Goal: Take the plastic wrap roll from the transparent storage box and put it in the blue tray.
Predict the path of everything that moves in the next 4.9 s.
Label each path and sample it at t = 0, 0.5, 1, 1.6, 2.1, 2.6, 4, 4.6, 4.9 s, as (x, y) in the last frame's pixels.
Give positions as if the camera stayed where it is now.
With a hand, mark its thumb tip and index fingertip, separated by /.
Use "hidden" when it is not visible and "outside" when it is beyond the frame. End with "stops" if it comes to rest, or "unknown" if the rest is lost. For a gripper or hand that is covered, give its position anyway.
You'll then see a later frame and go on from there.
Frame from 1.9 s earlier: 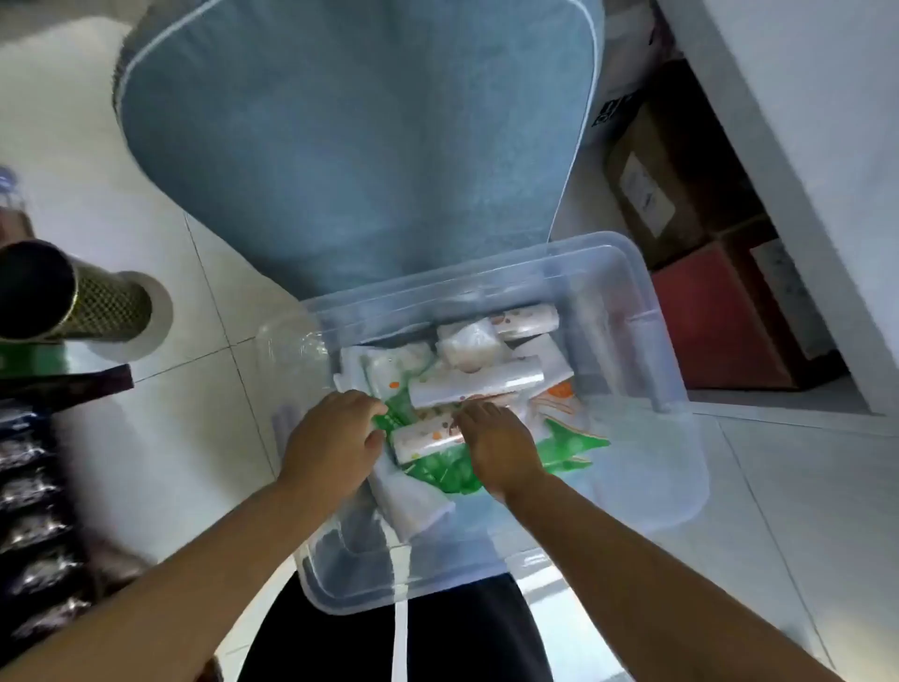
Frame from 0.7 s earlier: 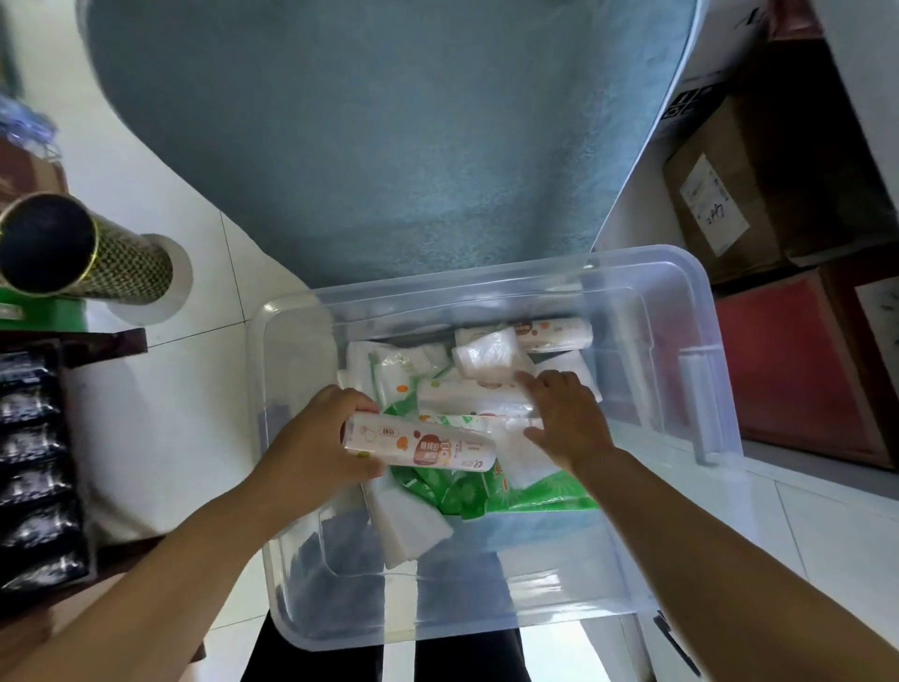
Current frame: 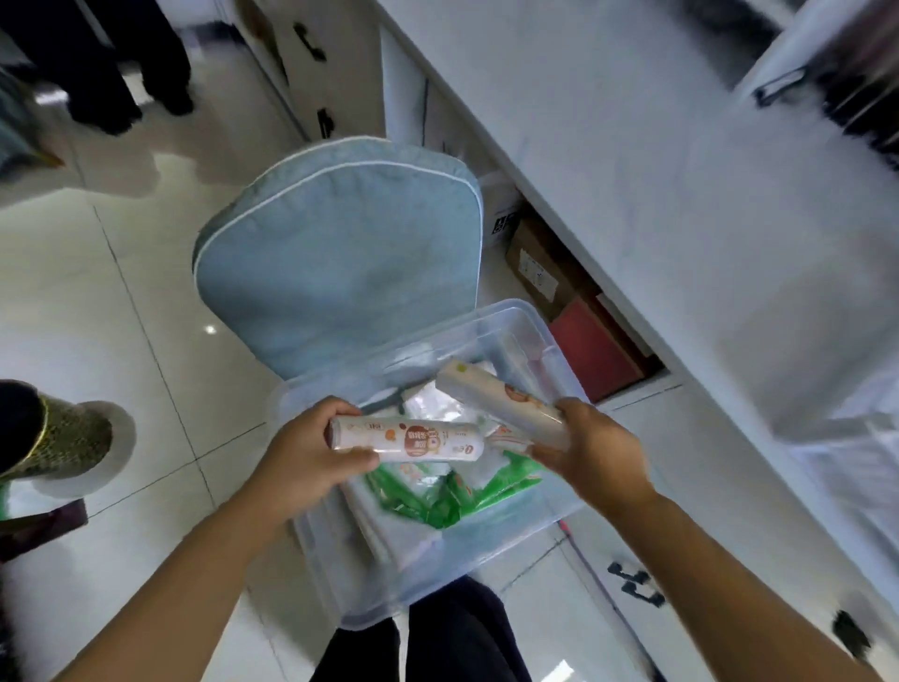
plastic wrap roll with orange label: (406, 437) (633, 570) outside outside outside outside outside outside outside
plastic wrap roll with orange label: (506, 404) outside outside outside outside outside outside stops
left hand: (376, 461)/(367, 421) (557, 561)/(572, 497) outside outside outside outside outside outside outside
right hand: (524, 455)/(549, 414) outside outside outside outside outside outside outside outside

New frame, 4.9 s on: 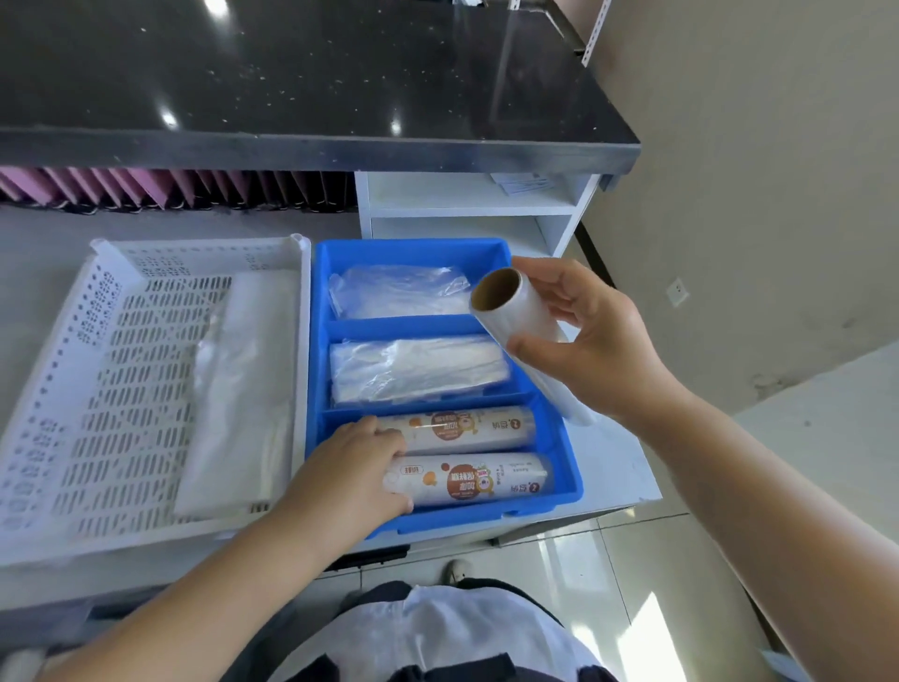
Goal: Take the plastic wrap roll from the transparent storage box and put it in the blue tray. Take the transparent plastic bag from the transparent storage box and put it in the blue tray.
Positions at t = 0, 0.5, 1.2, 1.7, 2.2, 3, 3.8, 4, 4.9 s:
unlabelled clear film roll: (531, 346) (432, 438) (428, 448) hidden hidden hidden hidden hidden (458, 447)
left hand: (418, 499)/(413, 453) (304, 446)/(328, 413) (384, 473)/(398, 404) (194, 551)/(161, 485) outside outside outside outside outside
right hand: (508, 342)/(513, 263) (396, 451)/(357, 403) (459, 473)/(436, 421) (305, 466)/(280, 453) outside outside outside outside outside

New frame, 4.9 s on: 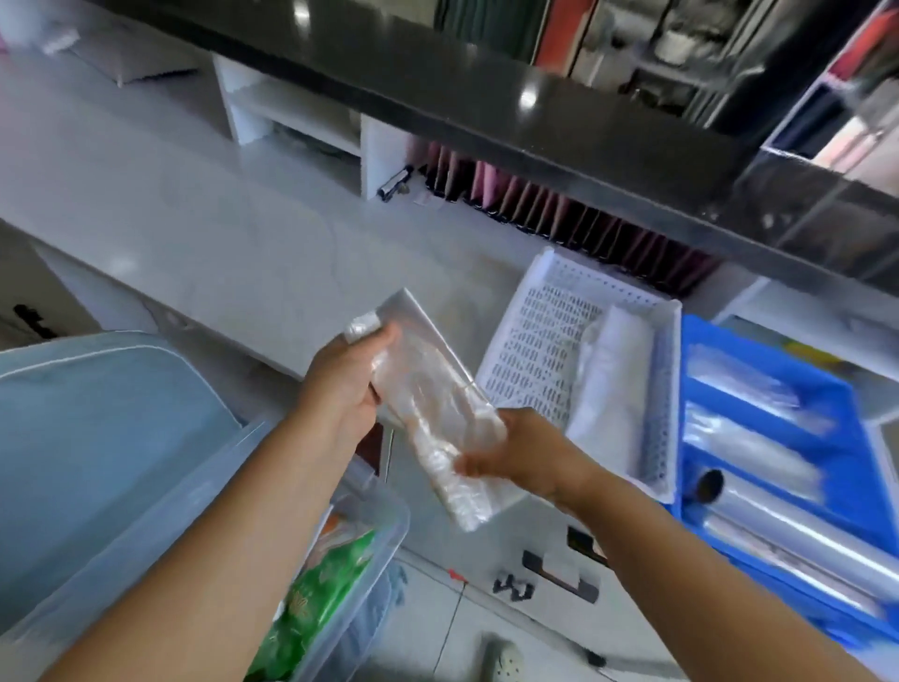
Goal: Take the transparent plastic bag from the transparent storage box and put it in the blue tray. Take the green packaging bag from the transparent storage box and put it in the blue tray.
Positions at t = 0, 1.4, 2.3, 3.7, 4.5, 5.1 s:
folded stack of transparent plastic bags: (433, 408) (829, 404) (732, 454) hidden hidden hidden
shiny stack of clear plastic bags: (754, 453) (758, 463) (767, 306) (768, 450) hidden hidden
left hand: (393, 328)/(394, 327) (733, 455)/(729, 437) (700, 302)/(720, 303) (719, 427)/(725, 403) (162, 546)/(169, 511) (182, 631)/(183, 609)
right hand: (453, 468)/(465, 448) (893, 409)/(891, 415) (773, 442)/(780, 444) (781, 429)/(762, 415) (312, 509)/(298, 497) (294, 552)/(284, 551)

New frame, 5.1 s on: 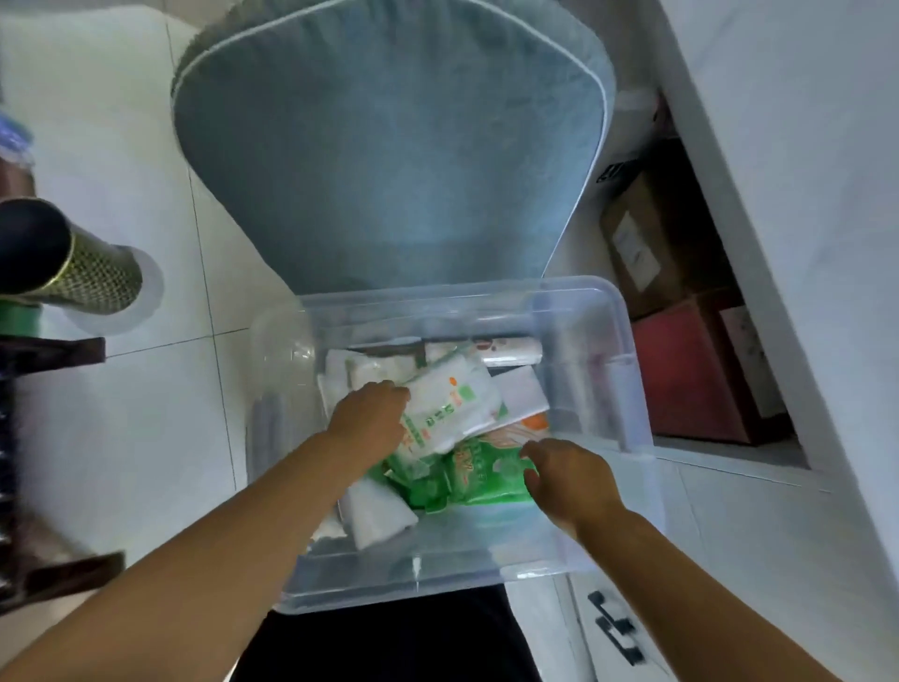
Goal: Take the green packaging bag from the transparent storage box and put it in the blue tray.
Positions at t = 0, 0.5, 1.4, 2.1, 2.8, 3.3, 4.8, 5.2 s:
green packet of disposable gloves: (478, 471) (478, 471) (407, 415) (312, 329) (366, 349) (484, 245) hidden hidden
green packet of disposable gloves: hidden hidden (477, 497) (482, 464) (528, 395) (607, 338) hidden hidden
white packet with green print: (447, 404) (453, 413) hidden (417, 491) (417, 491) (417, 491) hidden hidden
left hand: (395, 423)/(404, 399) (428, 397)/(428, 395) (355, 416)/(357, 414) (281, 383)/(281, 363) (331, 383)/(342, 356) (584, 437)/(563, 342) unknown
right hand: (525, 462)/(513, 444) (538, 429)/(524, 412) (443, 413)/(440, 414) (496, 475)/(486, 463) (568, 411)/(566, 414) (640, 439)/(598, 362) unknown

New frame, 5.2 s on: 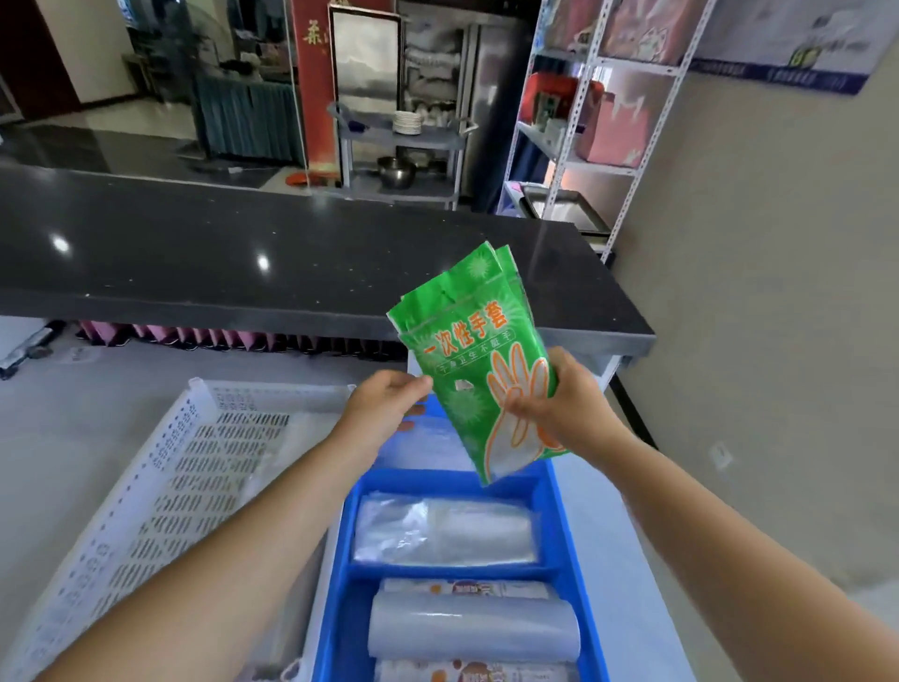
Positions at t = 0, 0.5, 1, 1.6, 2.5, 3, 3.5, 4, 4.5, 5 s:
green packet of disposable gloves: (485, 354) (521, 347) (519, 350) (427, 390) (438, 401) (450, 389) stops
green packet of disposable gloves: (478, 370) (507, 361) (507, 362) (426, 403) (438, 427) (452, 412) stops
loose thin clear plastic gloves: (428, 444) (462, 448) (464, 434) (418, 467) (468, 495) (469, 421) (456, 451) (470, 447) (470, 444) (454, 440)
left hand: (428, 382)/(422, 385) (438, 463)/(432, 437) (429, 444)/(430, 442) (317, 509)/(344, 483) (377, 528)/(397, 504) (437, 423)/(433, 420) (416, 459)/(404, 448) (433, 439)/(430, 437) (452, 449)/(440, 440) (397, 454)/(423, 441)
right hand: (505, 402)/(529, 383) (542, 392)/(560, 361) (543, 384)/(552, 348) (462, 402)/(459, 369) (467, 435)/(453, 386) (510, 433)/(494, 418) (485, 456)/(476, 433) (515, 439)/(507, 431) (478, 456)/(475, 415) (478, 454)/(471, 407)

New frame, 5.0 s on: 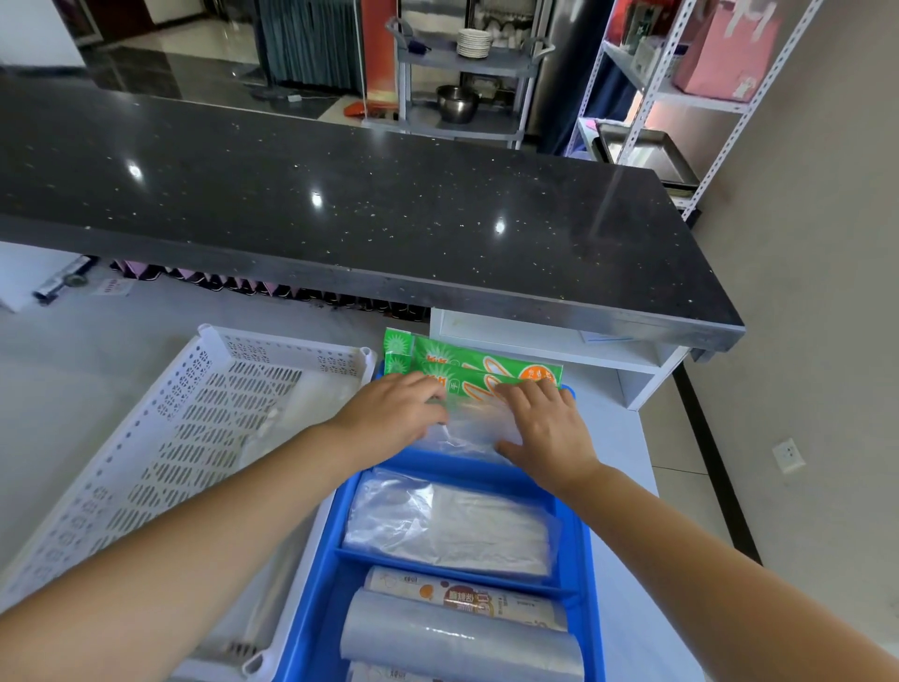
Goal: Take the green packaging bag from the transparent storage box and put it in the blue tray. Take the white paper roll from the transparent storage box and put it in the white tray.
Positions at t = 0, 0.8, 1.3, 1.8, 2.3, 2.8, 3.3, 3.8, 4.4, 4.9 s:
loose thin clear plastic gloves: (471, 427) (458, 440) (463, 431) (458, 434) (459, 434) (449, 432) (450, 440) (420, 437) (420, 437) hidden
left hand: (405, 434)/(436, 423) (397, 436)/(396, 418) (409, 429)/(431, 387) (402, 439)/(413, 379) (408, 459)/(431, 455) (399, 421)/(425, 414) (403, 438)/(389, 433) (322, 457)/(345, 412) outside outside
right hand: (497, 445)/(496, 390) (501, 451)/(512, 432) (511, 450)/(506, 417) (526, 439)/(506, 407) (495, 459)/(479, 446) (496, 458)/(475, 453) (504, 453)/(497, 454) (454, 454)/(433, 455) outside outside

